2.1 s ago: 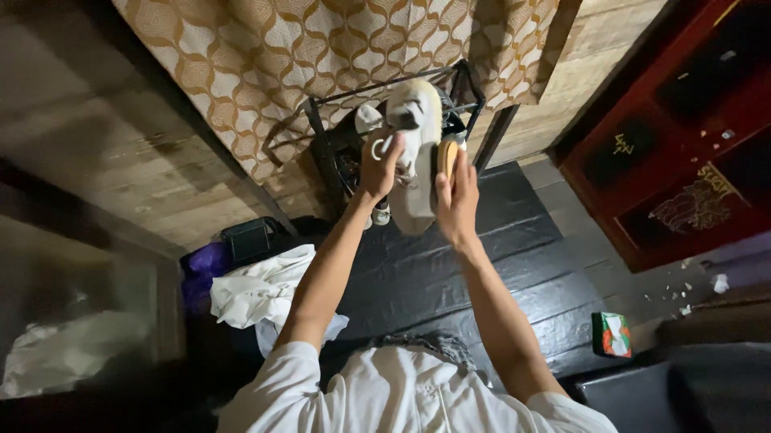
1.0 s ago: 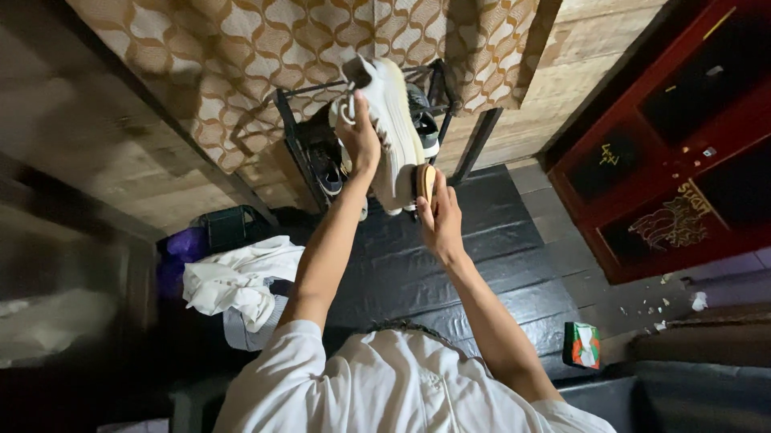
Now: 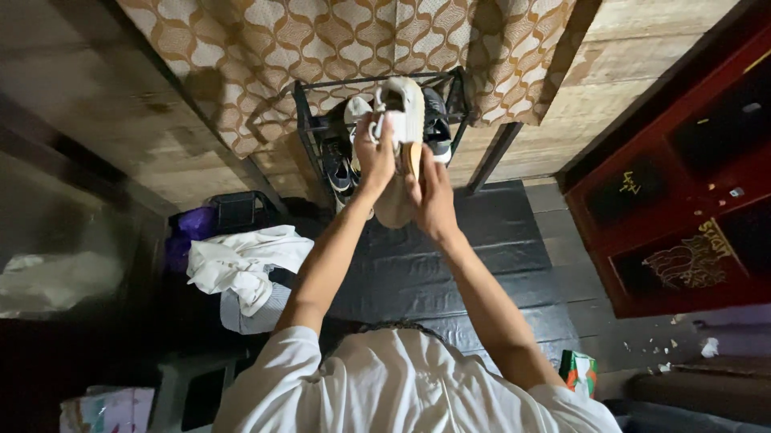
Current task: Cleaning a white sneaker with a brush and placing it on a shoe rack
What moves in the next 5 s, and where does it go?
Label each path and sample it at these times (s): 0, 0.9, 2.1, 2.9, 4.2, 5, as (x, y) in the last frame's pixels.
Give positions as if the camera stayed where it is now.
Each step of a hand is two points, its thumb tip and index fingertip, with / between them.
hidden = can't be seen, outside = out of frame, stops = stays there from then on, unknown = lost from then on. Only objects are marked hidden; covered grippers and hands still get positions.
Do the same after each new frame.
white knit sneaker: (398, 150) (415, 167) (440, 165) (441, 198) (403, 151) (403, 160)
wooden shoe brush: (412, 161) (431, 109) (517, 164) (493, 139) (408, 158) (424, 161)
left hand: (386, 119)/(391, 118) (402, 134)/(405, 141) (368, 168)/(351, 136) (391, 228)/(393, 182) (363, 182)/(356, 167) (359, 184)/(357, 167)
right hand: (412, 174)/(428, 143) (427, 123)/(445, 94) (498, 185)/(507, 155) (486, 171)/(477, 126) (405, 179)/(418, 144) (422, 185)/(427, 159)

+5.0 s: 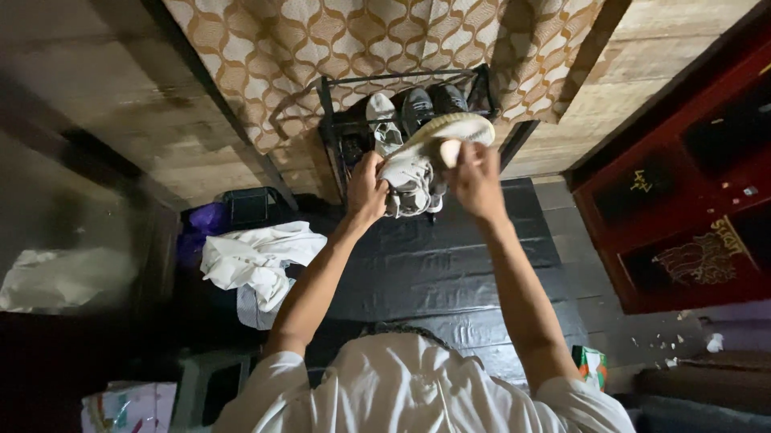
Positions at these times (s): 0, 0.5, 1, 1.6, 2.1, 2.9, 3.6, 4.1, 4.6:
white knit sneaker: (428, 154) (423, 149) (414, 155) (384, 147) (415, 180) (427, 186) (449, 171) (459, 161) (423, 160)
wooden shoe brush: (449, 154) (418, 164) (449, 149) (419, 163) (434, 155) (482, 161) (513, 143) (479, 171) (450, 162)
left hand: (383, 177)/(382, 161) (375, 176)/(371, 167) (368, 186)/(365, 170) (333, 181)/(333, 167) (378, 196)/(375, 182) (387, 201)/(385, 186) (411, 191)/(409, 181) (423, 184)/(419, 189) (395, 186)/(392, 178)
right hand: (446, 178)/(452, 152) (423, 177)/(440, 147) (445, 164)/(462, 136) (416, 181)/(428, 148) (430, 179)/(445, 145) (475, 177)/(491, 151) (501, 164)/(527, 137) (476, 186)/(492, 161) (454, 171)/(462, 149)

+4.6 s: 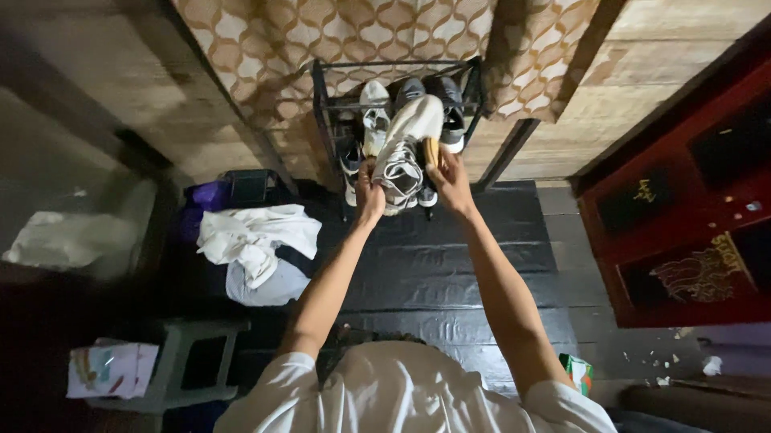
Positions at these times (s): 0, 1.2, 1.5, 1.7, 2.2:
white knit sneaker: (406, 150) (356, 115) (352, 106) (356, 109) (354, 98)
wooden shoe brush: (430, 154) (392, 138) stops
left hand: (375, 175)/(374, 166) (346, 130)/(336, 130) (350, 115)/(333, 116) (352, 114)/(336, 113) (368, 143)/(341, 110)
right hand: (433, 164)/(444, 142) (387, 149)/(398, 127) stops

